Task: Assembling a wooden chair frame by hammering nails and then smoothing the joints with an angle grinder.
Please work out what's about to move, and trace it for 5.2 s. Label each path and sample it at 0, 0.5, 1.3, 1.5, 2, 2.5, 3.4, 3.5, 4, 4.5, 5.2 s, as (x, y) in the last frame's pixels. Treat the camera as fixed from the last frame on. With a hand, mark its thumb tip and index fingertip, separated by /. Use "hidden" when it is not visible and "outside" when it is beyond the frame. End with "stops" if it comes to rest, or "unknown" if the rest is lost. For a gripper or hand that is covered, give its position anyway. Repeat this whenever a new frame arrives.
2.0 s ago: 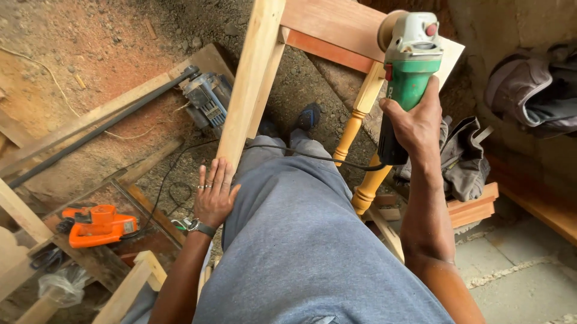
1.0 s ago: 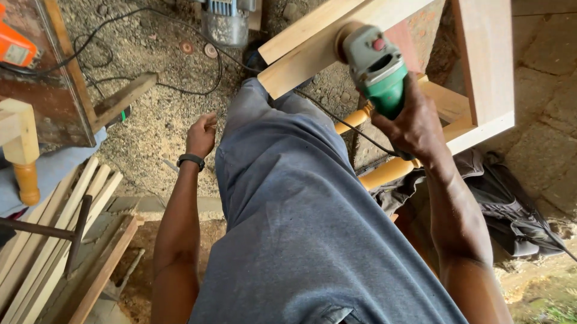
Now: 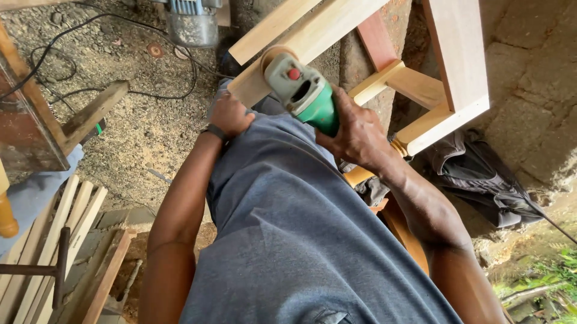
green angle grinder: (311, 103) (376, 52) (460, 36) (462, 47) (464, 83) (465, 114) (412, 241) (375, 258) (368, 258) (409, 227) (423, 194)
wooden chair frame with turned legs: (392, 59) (392, 59) (392, 59) (392, 59) (392, 59) (392, 59) (392, 59) (392, 59) (407, 34) (418, 28) outside
left hand: (253, 115)/(242, 110) (287, 114)/(300, 82) (308, 110)/(314, 105) (310, 112)/(317, 109) (304, 121)/(315, 121) (306, 128)/(317, 130) (364, 164)/(354, 138) (406, 172)/(393, 129) (424, 125)/(435, 108) (429, 130)/(440, 104) (481, 61)/outside
right hand: (315, 136)/(324, 91) (365, 89)/(388, 55) (437, 50)/(476, 14) (440, 58)/(475, 29) (444, 90)/(473, 70) (448, 118)/(481, 102) (403, 228)/(411, 233) (369, 248)/(373, 253) (365, 252)/(368, 252) (403, 227)/(407, 222) (416, 193)/(419, 190)

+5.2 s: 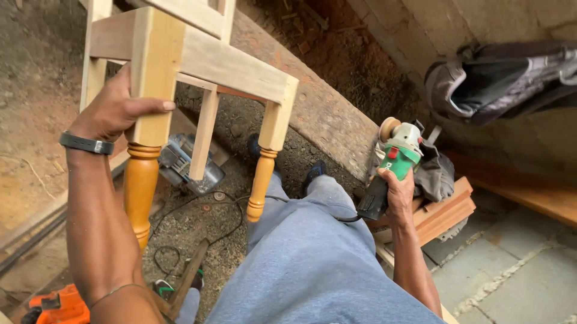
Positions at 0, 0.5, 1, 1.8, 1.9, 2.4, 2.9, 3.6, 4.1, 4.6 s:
green angle grinder: (395, 164) (372, 128) (354, 107) (296, 82) (291, 79) (298, 71) (312, 82) (320, 91) (280, 62) (255, 74)
wooden chair frame with turned legs: (189, 59) (167, 67) (136, 47) (125, 50) (127, 48) (128, 50) (120, 28) (163, 53) (200, 76) (229, 92)
left hand: (173, 106)/(167, 70) (113, 87)/(97, 49) outside outside outside outside outside (80, 6)/(109, 18) (123, 57)/(157, 63) (175, 187)/(158, 186)
right hand: (381, 170)/(393, 162) (357, 134)/(370, 126) (340, 114)/(351, 106) (281, 90)/(296, 86) (275, 86)/(292, 81) (283, 80)/(296, 73) (293, 87)/(309, 83) (305, 100)/(321, 88) (267, 85)/(279, 47) (258, 103)/(260, 65)

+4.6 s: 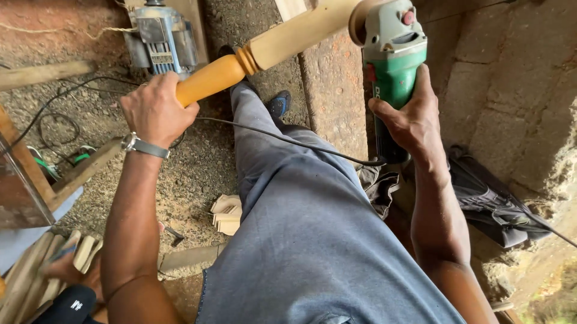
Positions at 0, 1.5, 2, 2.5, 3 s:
green angle grinder: (395, 76) (332, 74) (369, 34) (356, 39) (333, 74)
wooden chair frame with turned legs: (293, 31) (282, 50) (286, 49) (283, 50) (280, 49)
right hand: (373, 103)/(404, 73) (323, 105)/(348, 82) (351, 62)/(384, 40) (339, 69)/(369, 41) (325, 107)/(349, 79)

